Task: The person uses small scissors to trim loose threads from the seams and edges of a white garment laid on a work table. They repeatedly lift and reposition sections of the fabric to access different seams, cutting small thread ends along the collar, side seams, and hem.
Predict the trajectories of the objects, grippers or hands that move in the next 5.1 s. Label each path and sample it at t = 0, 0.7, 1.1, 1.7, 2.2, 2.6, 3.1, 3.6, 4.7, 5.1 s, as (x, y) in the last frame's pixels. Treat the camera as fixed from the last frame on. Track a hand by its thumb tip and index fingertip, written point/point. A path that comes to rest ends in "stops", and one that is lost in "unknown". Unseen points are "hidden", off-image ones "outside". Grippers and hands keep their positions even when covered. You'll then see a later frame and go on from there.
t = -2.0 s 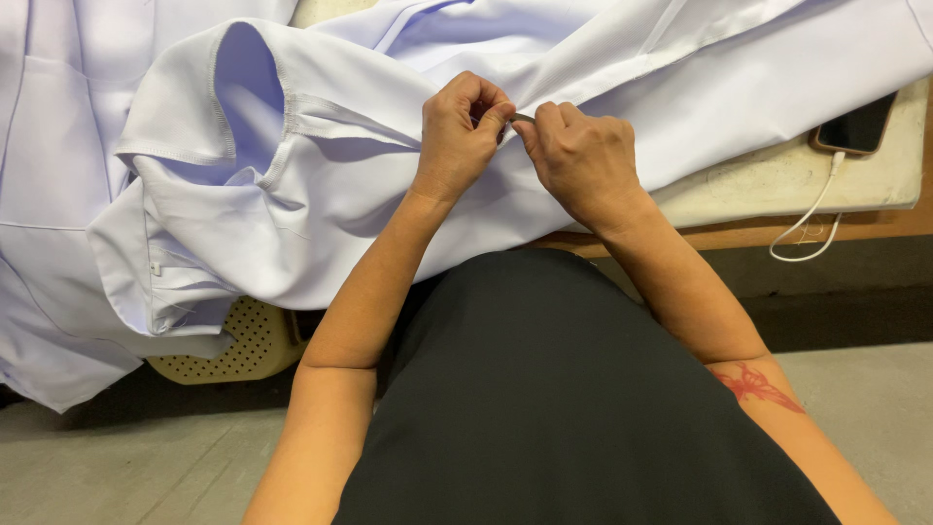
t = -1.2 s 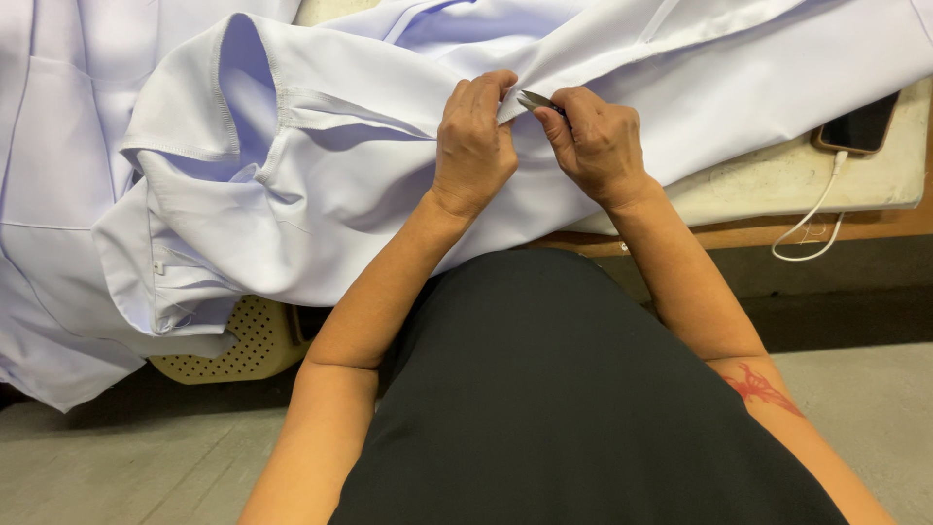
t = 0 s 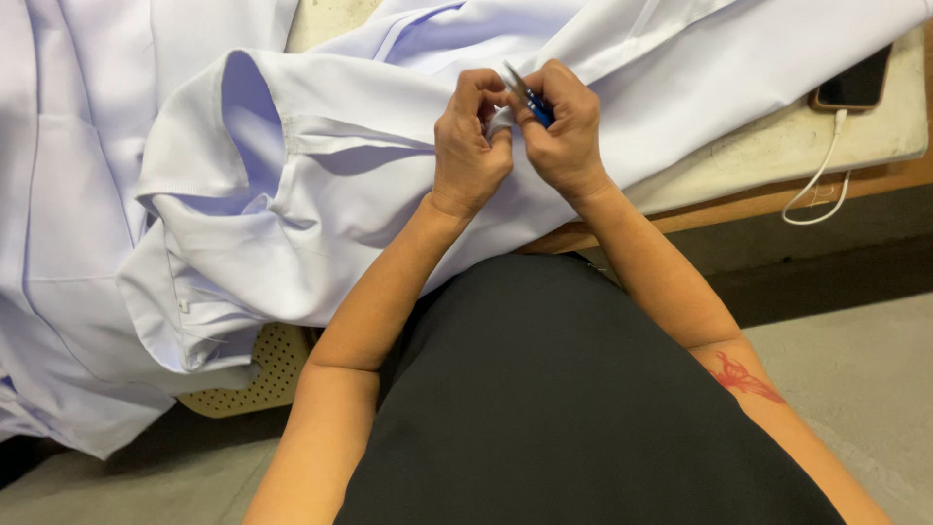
white garment: (415, 168) (407, 174) (404, 173) (423, 167) (498, 152) (516, 155) (513, 166) (515, 160) (506, 162) (505, 158)
blue-handled thread snips: (531, 98) (584, 86) (548, 111) (638, 72) (722, 68) (717, 25) (698, 11) (655, 70) (634, 81) (724, 37)
left hand: (499, 120)/(495, 87) (504, 120)/(508, 84) (506, 112)/(502, 77) (507, 108)/(526, 89) (479, 136)/(499, 123) (618, 84)/(625, 63) (605, 85)/(611, 81) (620, 60)/(615, 67) (612, 106)/(600, 43) (594, 99)/(621, 63)
right hand: (512, 92)/(524, 99) (547, 84)/(551, 100) (532, 106)/(551, 127) (623, 67)/(629, 75) (742, 55)/(736, 47) (704, 29)/(687, 25) (691, 21)/(678, 11) (642, 78)/(673, 74) (620, 94)/(635, 88) (682, 56)/(689, 57)

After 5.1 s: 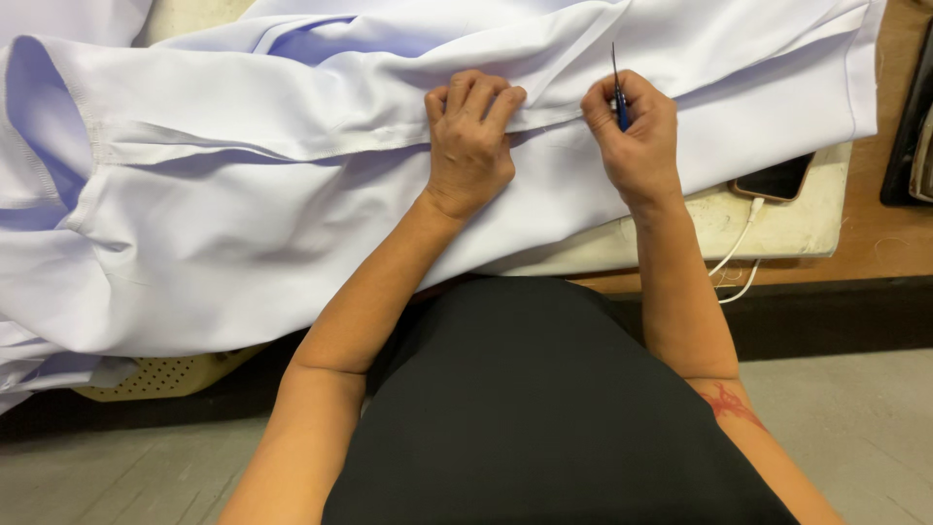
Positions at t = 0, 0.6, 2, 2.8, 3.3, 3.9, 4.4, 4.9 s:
white garment: (394, 175) (395, 173) (438, 157) (440, 162) (441, 161) (446, 155) (440, 158) (451, 152)
blue-handled thread snips: (618, 93) (556, 138) (633, 67) (598, 106) (593, 106) (615, 98) (594, 100) (610, 88)
left hand: (494, 129)/(518, 99) (496, 124)/(515, 106) (559, 112)/(537, 96) (538, 80)/(532, 98) (547, 76)/(540, 94) (553, 73)/(547, 81) stops
right hand: (577, 104)/(587, 106) (536, 131)/(563, 148) (600, 70)/(596, 68) (577, 116)/(596, 110) (579, 109)/(598, 116) (596, 94)/(607, 97) (573, 97)/(592, 105) (590, 86)/(605, 96)

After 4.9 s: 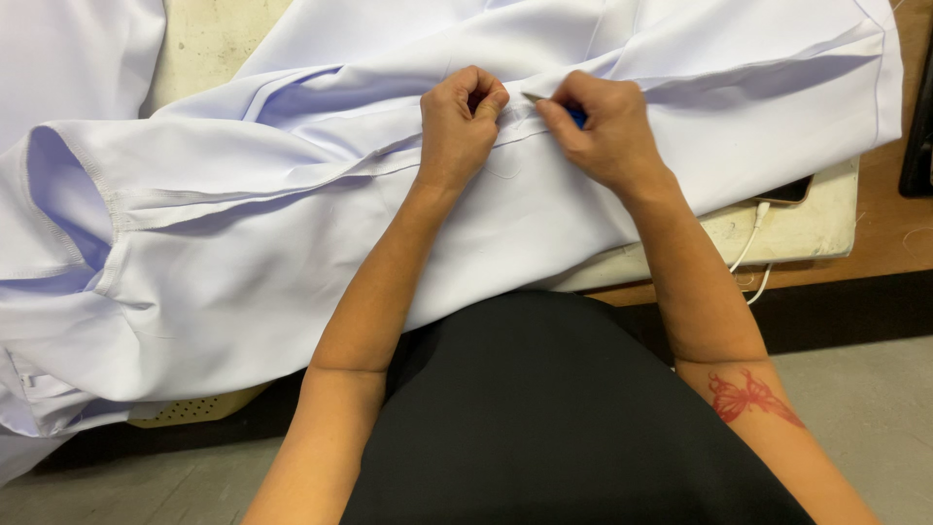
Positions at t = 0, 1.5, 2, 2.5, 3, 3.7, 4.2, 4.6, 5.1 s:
white garment: (401, 190) (383, 195) (387, 196) (377, 195) (419, 198) (419, 198) (400, 189) (400, 185) (381, 190)
blue-handled thread snips: (560, 106) (543, 123) (536, 125) (556, 111) (646, 90) (544, 140) (589, 105) (584, 96) (662, 81)
left hand: (503, 93)/(499, 103) (483, 112)/(483, 118) (486, 133)/(487, 138) (471, 145)/(473, 143) (440, 157)/(437, 164) (425, 127)/(419, 139) (504, 124)/(515, 123) (500, 102)/(496, 110) (527, 269)/(531, 268)
right hand: (540, 106)/(556, 114) (528, 130)/(556, 129) (527, 133)/(551, 131) (542, 114)/(558, 116) (646, 92)/(649, 103) (534, 137)/(551, 138) (565, 98)/(577, 96) (571, 100)/(578, 95) (637, 77)/(658, 68)

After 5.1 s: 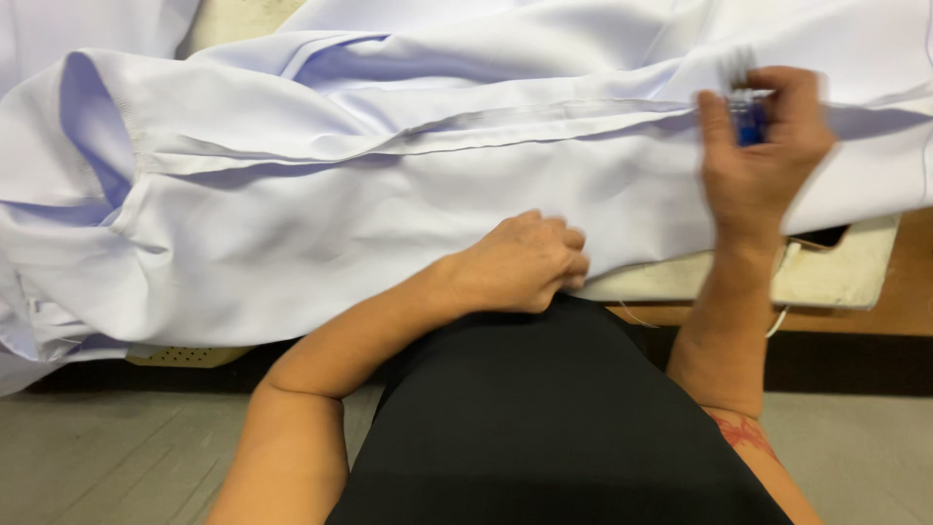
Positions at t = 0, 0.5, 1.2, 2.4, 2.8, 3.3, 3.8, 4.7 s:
white garment: (437, 168) (440, 168) (429, 187) (455, 195) (432, 192) (437, 184) (430, 186) (491, 174)
blue-handled thread snips: (744, 105) (563, 145) (485, 115) (493, 129) (480, 97) (497, 127) (455, 148) (744, 125)
left hand: (570, 272)/(573, 271) (401, 128)/(402, 89) (419, 152)/(431, 129) (450, 149)/(450, 140) (402, 138)/(432, 135) (422, 122)/(421, 129) (420, 127)/(421, 137) (419, 166)/(422, 134)
right hand: (718, 97)/(741, 90) (550, 153)/(549, 142) (460, 139)/(466, 146) (467, 166)/(478, 166) (457, 139)/(463, 136) (466, 128)/(483, 127) (444, 153)/(472, 156) (698, 124)/(752, 100)

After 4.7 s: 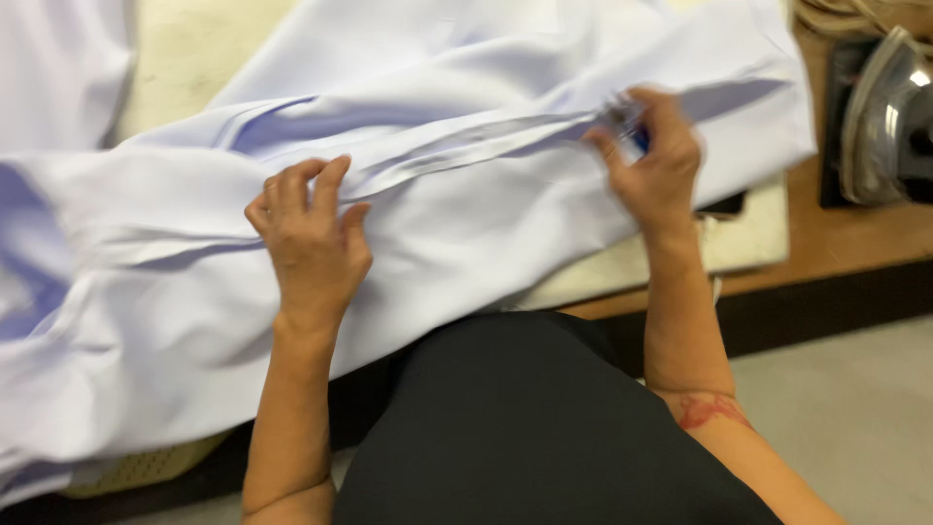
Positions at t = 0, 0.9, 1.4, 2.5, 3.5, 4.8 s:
white garment: (415, 204) (317, 196) (320, 198) (327, 192) (358, 184) (235, 243)
blue-handled thread snips: (627, 124) (615, 244) (619, 202) (592, 181) (596, 193) (605, 245)
left hand: (344, 209)/(339, 178) (148, 219)/(160, 198) (568, 171)/(565, 146) (571, 144)/(556, 151) outside/(551, 14) (155, 280)/(154, 259)
right hand: (589, 129)/(628, 102) (601, 241)/(618, 190) (606, 209)/(592, 203) (582, 175)/(593, 183) (587, 192)/(597, 193) (573, 247)/(599, 230)

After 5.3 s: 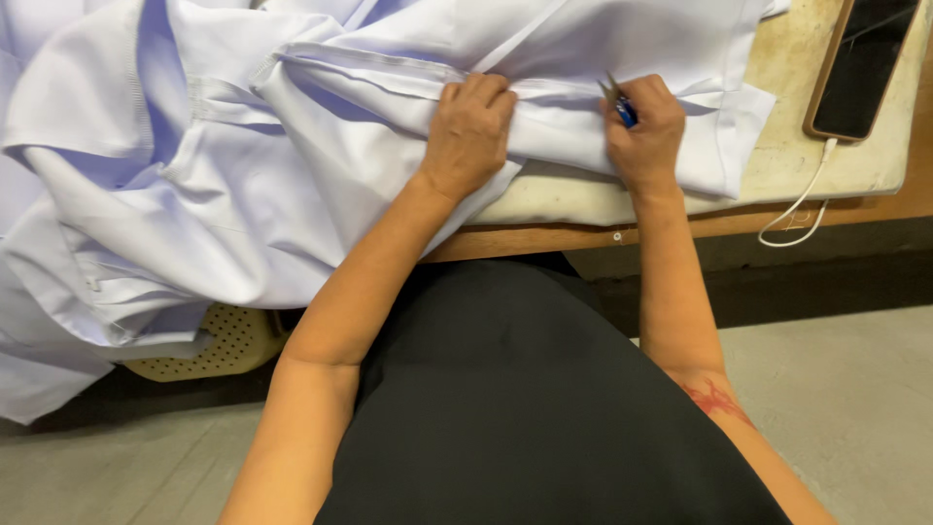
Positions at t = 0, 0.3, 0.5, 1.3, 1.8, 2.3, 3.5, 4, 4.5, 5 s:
white garment: (372, 131) (356, 143) (341, 142) (307, 153) (304, 174) (385, 149) (433, 106) (428, 127) (438, 123) (448, 139)
blue-handled thread snips: (620, 102) (604, 116) (589, 124) (620, 156) (692, 57) outside (716, 138) (712, 151) (633, 148) (636, 153)
left hand: (508, 119)/(517, 105) (459, 134)/(479, 109) (445, 140)/(469, 120) (191, 285)/(139, 280) outside (94, 169)/outside (356, 99)/(349, 71) outside (568, 148)/(574, 122) (562, 143)/(569, 131)
right hand: (609, 102)/(621, 103) (592, 115)/(595, 107) (590, 124)/(585, 115) (602, 169)/(618, 136) unknown

